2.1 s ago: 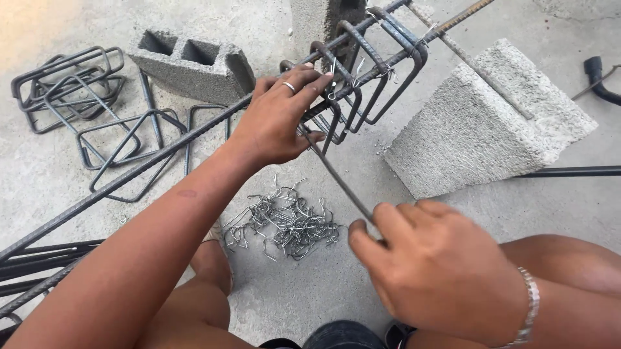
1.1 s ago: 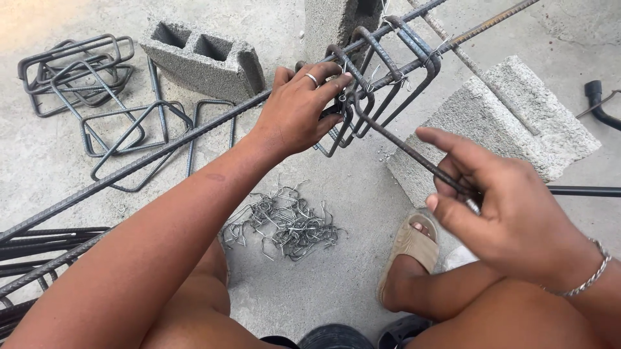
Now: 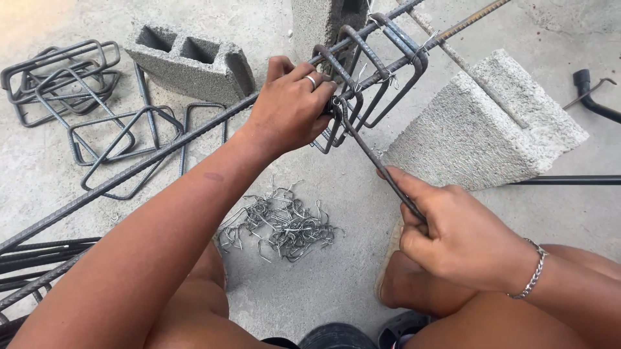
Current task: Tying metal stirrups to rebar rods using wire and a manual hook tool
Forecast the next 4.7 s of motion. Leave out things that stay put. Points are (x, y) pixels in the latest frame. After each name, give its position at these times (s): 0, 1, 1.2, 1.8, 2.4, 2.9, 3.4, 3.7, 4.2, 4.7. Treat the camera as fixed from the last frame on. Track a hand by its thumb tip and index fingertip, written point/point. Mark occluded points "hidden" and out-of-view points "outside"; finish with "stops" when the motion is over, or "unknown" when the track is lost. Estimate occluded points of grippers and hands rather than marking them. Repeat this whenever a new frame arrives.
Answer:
steel hook tool with loop handle: (383, 173) (428, 102) (433, 101) (418, 106) (381, 105) (375, 104) (387, 85) (402, 83) (408, 79) (394, 83)
left hand: (325, 107)/(329, 85) (333, 110)/(313, 46) (354, 116)/(303, 47) (346, 118)/(313, 41) (351, 119)/(315, 45) (353, 120)/(320, 43) (352, 117)/(318, 41) (352, 117)/(318, 41) (350, 119)/(299, 51) (344, 122)/(307, 51)
right hand: (414, 233)/(381, 173) (436, 175)/(429, 112) (442, 174)/(433, 108) (436, 179)/(420, 116) (417, 146)/(391, 116) (411, 150)/(385, 115) (414, 136)/(397, 99) (420, 130)/(411, 89) (422, 127)/(412, 86) (414, 133)/(404, 95)

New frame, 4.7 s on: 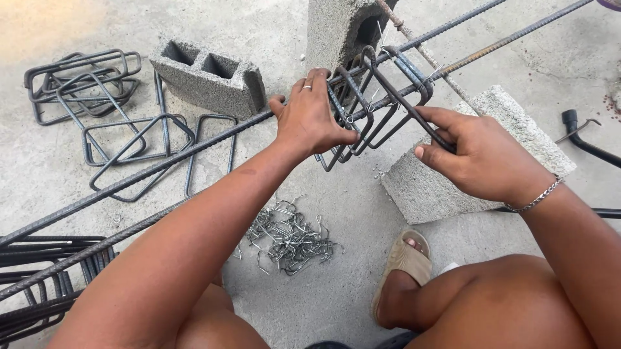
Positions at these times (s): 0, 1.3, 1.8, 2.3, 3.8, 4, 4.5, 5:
steel hook tool with loop handle: (406, 106) (414, 103) (417, 105) (427, 99) (449, 84) (444, 90) (424, 97) (424, 110)
thin folded tie wire: hidden hidden hidden hidden (224, 222) (223, 221) (239, 220) (244, 225)
left hand: (354, 138)/(325, 70) (363, 128)/(320, 66) (364, 129)/(319, 68) (330, 131)/(320, 68) (273, 229)/(270, 220) (232, 229)/(219, 225) (247, 236)/(243, 232) (249, 230)/(247, 222)
right hand: (422, 152)/(414, 117) (429, 148)/(422, 114) (429, 147)/(424, 112) (435, 143)/(431, 108) (463, 124)/(455, 83) (458, 129)/(450, 91) (442, 136)/(436, 99) (439, 151)/(435, 114)

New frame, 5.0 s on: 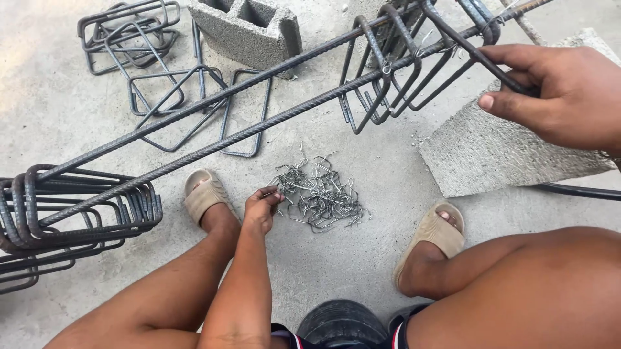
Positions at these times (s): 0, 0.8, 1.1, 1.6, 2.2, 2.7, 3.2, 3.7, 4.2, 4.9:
steel hook tool with loop handle: (477, 54) outside (531, 14) (508, 21) (501, 11) stops
thin folded tie wire: (272, 191) (320, 191) (382, 192) (342, 124) (285, 27) (261, 5) (238, 17) (283, 33) (322, 46) (363, 33)
left hand: (277, 196)/(275, 189) (358, 185)/(368, 185) (379, 163)/(391, 175) (294, 58)/(338, 58) (265, 27)/(308, 27) (243, 13)/(288, 2) (226, 32)/(270, 10) (255, 32)/(284, 22) (295, 41)/(328, 16) (330, 28)/(353, 64)
right hand: (490, 105)/(489, 63) (554, 66)/(570, 15) (534, 65)/(552, 23) (526, 60)/(531, 39) (438, 31)/(429, 23) (348, 47)/(347, 23) (350, 44)/(348, 22) (360, 16)/outside (392, 29)/(381, 16) (400, 77)/(388, 68)

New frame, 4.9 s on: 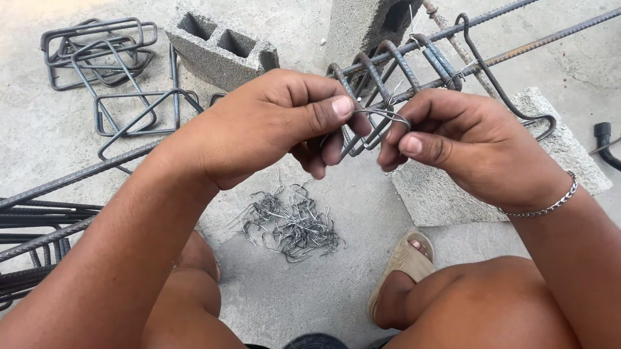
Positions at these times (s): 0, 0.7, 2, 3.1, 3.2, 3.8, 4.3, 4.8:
thin folded tie wire: (380, 113) (386, 184) (395, 152) (416, 119) (417, 122) (439, 138) hidden hidden
left hand: (347, 105)/(365, 135) (375, 181)/(363, 212) (397, 149)/(407, 166) (370, 144)/(367, 152) (373, 148)/(372, 155) (398, 164)/(399, 169) (311, 125)/(316, 126) (299, 121)/(310, 128)
right hand: (408, 147)/(396, 136) (399, 183)/(411, 204) (439, 115)/(429, 100) (443, 115)/(433, 117) (445, 114)/(430, 116) (510, 84)/(463, 111) (472, 112)/(464, 92) (530, 125)/(542, 102)

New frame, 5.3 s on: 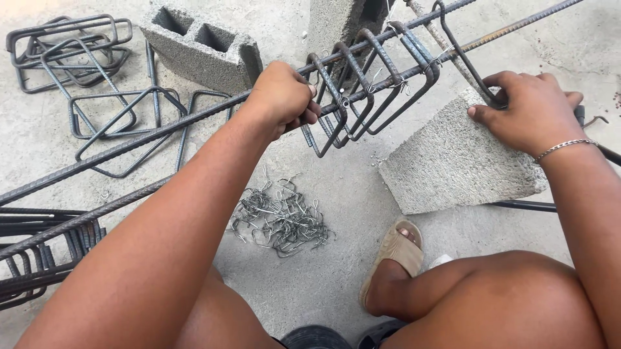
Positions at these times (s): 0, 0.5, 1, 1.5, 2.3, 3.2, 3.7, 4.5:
steel hook tool with loop handle: (470, 66) (456, 20) (354, 77) (339, 82) (333, 84) (357, 71) (376, 67) (363, 112)
left hand: (308, 90)/(315, 100) (312, 86)/(321, 98) (311, 85)/(320, 93) (314, 86)/(321, 95) (320, 89)/(326, 105) (317, 96)/(323, 109) (308, 101)/(308, 100) (141, 82)/(176, 80)
right hand: (470, 112)/(491, 86) (494, 53)/(490, 39) (411, 109)/(394, 90) (384, 115)/(375, 92) (362, 117)/(349, 104) (377, 116)/(368, 89) (411, 94)/(390, 70) (397, 128)/(369, 97)

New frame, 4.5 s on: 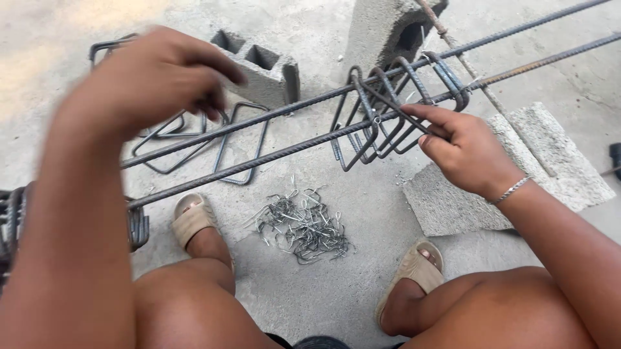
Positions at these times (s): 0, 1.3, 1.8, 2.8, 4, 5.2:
steel hook tool with loop handle: (400, 111) (447, 101) (457, 94) (429, 112) (444, 105) (455, 101)
thin folded tie wire: hidden hidden hidden (315, 60) (332, 47) (300, 52)
rectangular steel stirrup: hidden (172, 149) (296, 144) (320, 140) (327, 140) (326, 134)
left hand: (210, 85)/(236, 86) (139, 115)/(127, 118) (306, 134)/(275, 64) (335, 154)/(321, 81) (373, 140)/(343, 60) (351, 153)/(312, 74)
right hand: (425, 140)/(400, 111) (476, 139)/(459, 98) (484, 136)/(469, 95) (455, 142)/(428, 112) (489, 133)/(452, 108) (475, 133)/(458, 100)

